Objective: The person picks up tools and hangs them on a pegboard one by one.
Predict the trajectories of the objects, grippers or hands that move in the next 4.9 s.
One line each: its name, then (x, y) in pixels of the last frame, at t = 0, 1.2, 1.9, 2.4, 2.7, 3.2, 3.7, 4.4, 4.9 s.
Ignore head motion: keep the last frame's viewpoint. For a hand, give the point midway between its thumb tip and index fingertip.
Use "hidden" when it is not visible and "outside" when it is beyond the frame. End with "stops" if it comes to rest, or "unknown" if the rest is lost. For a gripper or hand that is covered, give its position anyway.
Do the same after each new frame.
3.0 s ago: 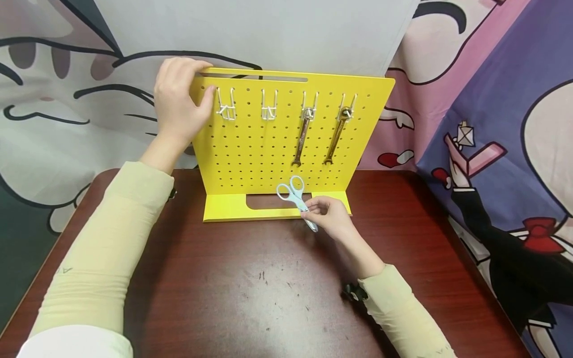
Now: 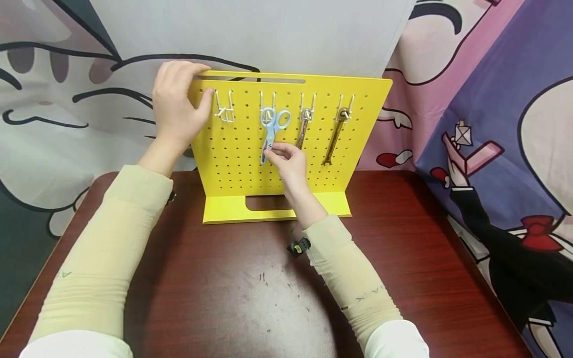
right hand: (265, 148) (285, 179) (314, 210) (330, 226) (339, 232) (347, 240) (348, 244) stops

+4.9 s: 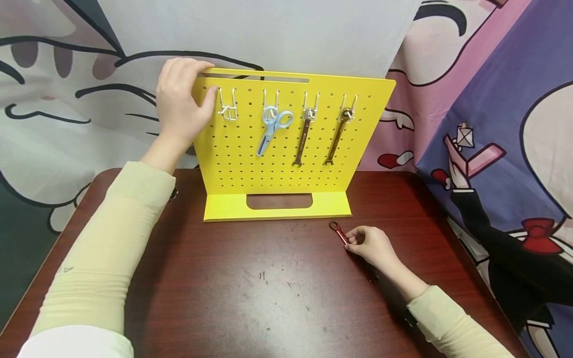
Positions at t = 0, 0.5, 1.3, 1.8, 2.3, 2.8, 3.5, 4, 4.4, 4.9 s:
red combination wrench: (354, 252) (354, 253) (344, 248) (329, 241) (305, 229) (280, 214) (251, 187) (239, 163) (234, 154) (237, 150)
right hand: (347, 245) (347, 247) (337, 243) (321, 237) (297, 225) (274, 211) (246, 182) (234, 156) (229, 146) (231, 141)

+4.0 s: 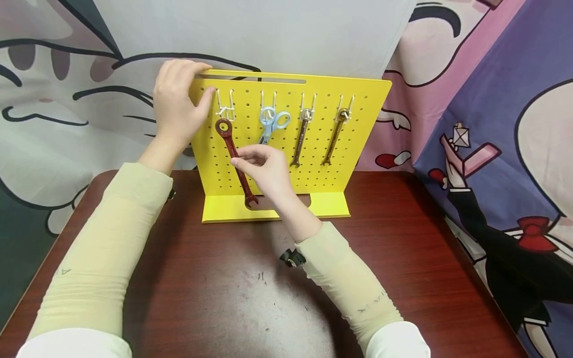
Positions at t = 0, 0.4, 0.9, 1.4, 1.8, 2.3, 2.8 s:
red combination wrench: (237, 164) (232, 155) (235, 151) (233, 146) (232, 144) (229, 140) (229, 140)
right hand: (232, 157) (226, 147) (229, 142) (228, 138) (230, 140) (232, 143) unknown

